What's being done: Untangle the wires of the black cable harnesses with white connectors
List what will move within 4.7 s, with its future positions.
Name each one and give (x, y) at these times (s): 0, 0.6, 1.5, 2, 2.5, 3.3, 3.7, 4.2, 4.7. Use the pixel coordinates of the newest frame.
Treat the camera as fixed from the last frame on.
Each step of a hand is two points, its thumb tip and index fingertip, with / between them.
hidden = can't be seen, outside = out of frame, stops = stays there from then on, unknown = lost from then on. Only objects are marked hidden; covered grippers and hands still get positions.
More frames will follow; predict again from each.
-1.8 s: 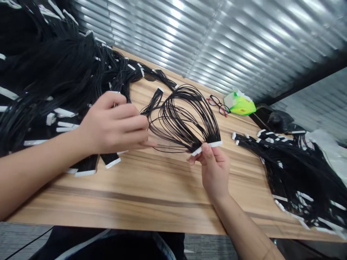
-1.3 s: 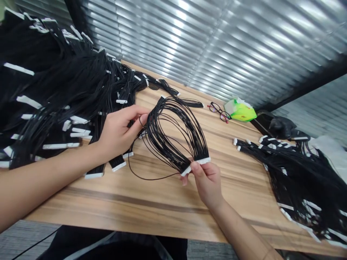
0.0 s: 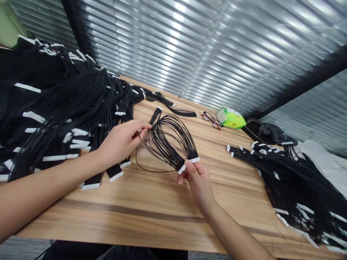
black cable harness with white connectors: (171, 142) (169, 145) (153, 155) (151, 159) (156, 151) (145, 169) (145, 170) (182, 140) (173, 145)
left hand: (145, 131)/(150, 131) (147, 138)/(149, 145) (159, 152)/(163, 152) (160, 167)/(159, 168) (161, 156)/(165, 155) (160, 166)/(166, 180) (163, 171)/(169, 180) (157, 167)/(156, 165) (161, 164)/(170, 168)
right hand: (185, 159)/(179, 172) (182, 161)/(177, 175) (173, 172)/(170, 189) (173, 176)/(171, 192) (173, 175)/(171, 190) (163, 190)/(166, 210) (166, 185)/(167, 204) (195, 157)/(191, 169) (182, 161)/(178, 171)

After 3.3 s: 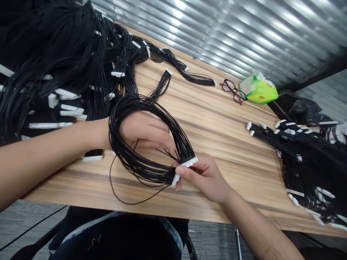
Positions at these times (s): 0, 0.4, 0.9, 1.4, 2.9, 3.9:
black cable harness with white connectors: (149, 143) (149, 144) (199, 107) (186, 115) (203, 104) (194, 116)
left hand: (168, 140)/(175, 157) (171, 146)/(179, 157) (165, 142)/(163, 139) (169, 139)/(179, 143) (153, 105)/(151, 108) (160, 116)/(162, 122)
right hand: (172, 169)/(174, 188) (176, 164)/(176, 181) (215, 131)/(206, 146) (197, 136)/(189, 147) (216, 131)/(205, 141) (215, 141)/(203, 147)

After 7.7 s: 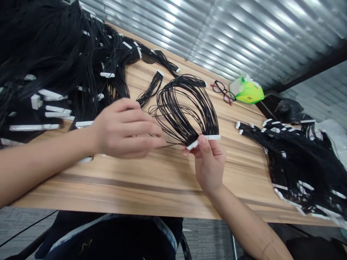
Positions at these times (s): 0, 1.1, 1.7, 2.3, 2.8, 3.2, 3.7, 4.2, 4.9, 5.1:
black cable harness with white connectors: (186, 112) (172, 119) (171, 121) (181, 115) (170, 120) (172, 119) (174, 117) (178, 116) (173, 116) (171, 118)
left hand: (154, 141)/(161, 143) (165, 142)/(168, 145) (169, 143)/(158, 141) (153, 120)/(152, 120) (158, 142)/(169, 145) (164, 141)/(164, 143) (166, 166)/(145, 161) (158, 137)/(164, 139) (166, 142)/(163, 142) (166, 140)/(158, 144)
right hand: (199, 135)/(189, 145) (178, 137)/(174, 149) (172, 137)/(171, 149) (191, 132)/(185, 142) (184, 137)/(177, 149) (180, 138)/(174, 151) (185, 133)/(181, 145) (189, 132)/(184, 144) (178, 136)/(174, 148) (176, 137)/(172, 150)

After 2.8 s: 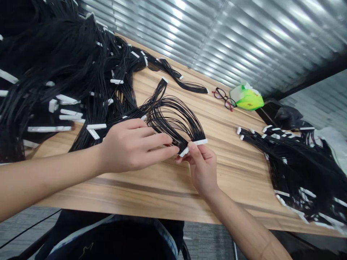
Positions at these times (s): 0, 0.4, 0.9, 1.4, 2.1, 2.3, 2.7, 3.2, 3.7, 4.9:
black cable harness with white connectors: (176, 124) (177, 124) (180, 121) (183, 121) (178, 120) (176, 123) (186, 117) (188, 118) (176, 121) (179, 121)
left hand: (165, 145)/(174, 148) (170, 144)/(169, 146) (172, 168)/(152, 163) (164, 140)/(169, 142) (172, 145)/(168, 145) (171, 143)/(164, 146) (167, 154)/(152, 159) (167, 132)/(164, 130) (162, 143)/(173, 145) (168, 165)/(157, 162)
right hand: (188, 141)/(181, 152) (185, 142)/(179, 154) (190, 137)/(185, 148) (194, 136)/(188, 147) (184, 139)/(179, 151) (181, 140)/(176, 153) (199, 135)/(193, 145) (198, 139)/(191, 148) (188, 144)/(181, 152) (194, 141)/(187, 150)

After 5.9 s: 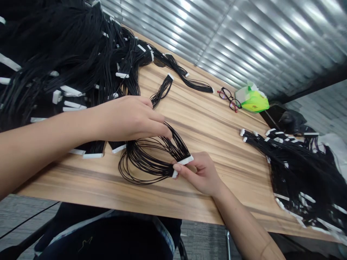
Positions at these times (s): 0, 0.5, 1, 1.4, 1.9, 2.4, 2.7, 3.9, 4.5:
black cable harness with white connectors: (155, 152) (150, 168) (150, 167) (151, 166) (152, 165) (161, 151) (173, 132) (187, 124) (183, 127)
left hand: (162, 129)/(166, 140) (170, 150)/(173, 157) (169, 145)/(171, 152) (174, 145)/(176, 151) (181, 148)/(183, 156) (171, 131)/(177, 128) (164, 117)/(177, 104) (178, 163)/(155, 156) (172, 130)/(174, 124)
right hand: (171, 165)/(172, 179) (174, 175)/(175, 188) (170, 164)/(172, 180) (171, 165)/(170, 183) (171, 169)/(165, 178) (180, 157)/(174, 158) (190, 147)/(185, 152) (198, 142)/(191, 149) (194, 146)/(186, 150)

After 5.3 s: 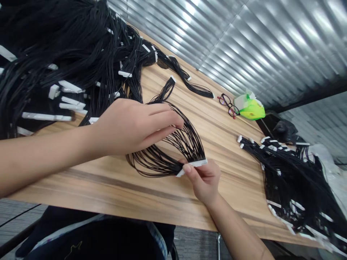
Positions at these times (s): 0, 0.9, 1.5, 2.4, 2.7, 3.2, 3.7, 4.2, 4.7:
black cable harness with white connectors: (168, 146) (152, 174) (152, 176) (151, 176) (149, 176) (145, 179) (151, 173) (183, 134) (180, 133)
left hand: (172, 126)/(177, 126) (170, 160)/(177, 160) (170, 161)/(173, 167) (174, 156)/(177, 160) (170, 160)/(172, 167) (165, 165)/(169, 172) (178, 158)/(174, 163) (182, 145)/(176, 147) (179, 143)/(169, 145)
right hand: (181, 163)/(174, 170) (173, 184)/(170, 190) (173, 183)/(168, 194) (173, 176)/(168, 186) (166, 181)/(168, 189) (167, 182)/(163, 189) (173, 173)/(165, 180) (192, 149)/(185, 155) (188, 145)/(182, 162)

